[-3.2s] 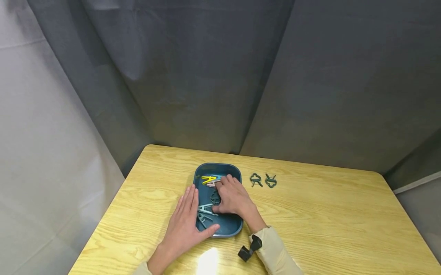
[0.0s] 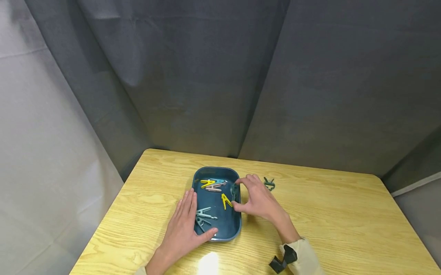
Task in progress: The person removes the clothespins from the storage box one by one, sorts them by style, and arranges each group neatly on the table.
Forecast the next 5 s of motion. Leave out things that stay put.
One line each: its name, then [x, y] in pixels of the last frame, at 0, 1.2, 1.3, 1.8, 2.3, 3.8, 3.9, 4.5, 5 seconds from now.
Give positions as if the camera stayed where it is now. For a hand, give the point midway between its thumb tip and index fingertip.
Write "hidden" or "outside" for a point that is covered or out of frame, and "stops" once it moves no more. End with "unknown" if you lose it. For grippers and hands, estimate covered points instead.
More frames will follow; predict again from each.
dark green cloud-shaped clip: [235, 192] [280, 185] [281, 185] [284, 188] stops
right hand: [240, 192] [284, 184] [285, 185] [287, 187] [287, 185] [244, 186] [237, 189] [217, 210] [221, 212]

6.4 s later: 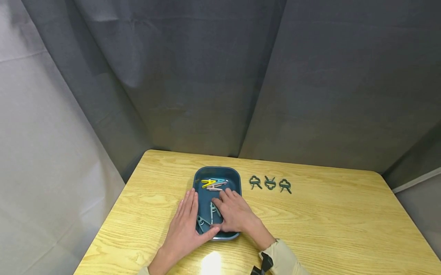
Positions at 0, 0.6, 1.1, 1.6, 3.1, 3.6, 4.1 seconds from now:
pale mint clothespin: [214, 211] [215, 212] [216, 212] [215, 211] [221, 201] [240, 186] [253, 187]
right hand: [219, 210] [221, 212] [221, 212] [221, 212] [225, 202] [244, 187] [255, 187]

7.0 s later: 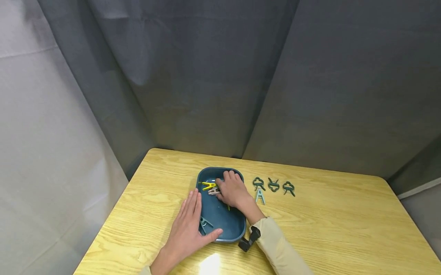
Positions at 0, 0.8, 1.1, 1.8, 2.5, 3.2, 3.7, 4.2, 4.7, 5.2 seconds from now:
pale pink clothespin: [214, 192] [214, 203] [214, 203] [214, 203] [214, 205] [215, 203] [214, 206] [214, 205] [214, 206] [214, 210]
yellow clothespin: [209, 186] [209, 195] stops
blue clothespin: [217, 184] [218, 196] [218, 196] [218, 196] [217, 198] [218, 195] stops
gray-green clothespin: [205, 223] [205, 223] [205, 223] [207, 213] stops
right hand: [222, 186] [236, 205] [221, 207] [229, 198] [229, 203] [229, 203] [227, 204] [228, 208] [225, 209] [219, 210]

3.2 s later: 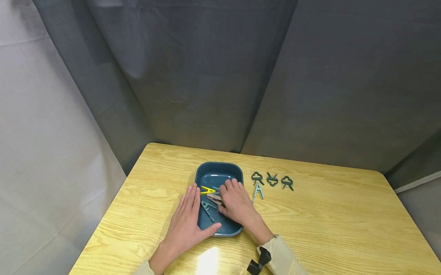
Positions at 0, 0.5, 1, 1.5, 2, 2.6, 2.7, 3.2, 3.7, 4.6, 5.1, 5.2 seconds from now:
pale pink clothespin: [214, 199] [213, 202] [213, 200] [212, 201] [213, 205] [215, 203] [215, 203] [215, 204] [217, 204] [216, 201] [223, 199] [225, 197]
right hand: [228, 198] [226, 200] [227, 204] [224, 204] [218, 205] [219, 204] [219, 205] [219, 204] [221, 205] [220, 203] [226, 201] [229, 199]

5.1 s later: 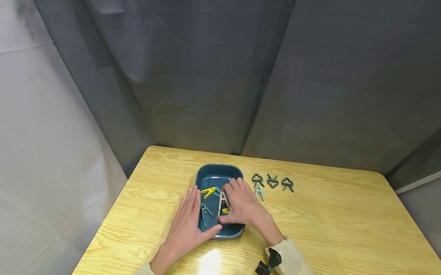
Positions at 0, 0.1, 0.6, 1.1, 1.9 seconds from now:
pale pink clothespin: [223, 200] [226, 199] [235, 197] [241, 197] [258, 195]
right hand: [227, 202] [229, 201] [238, 199] [244, 200] [261, 198]

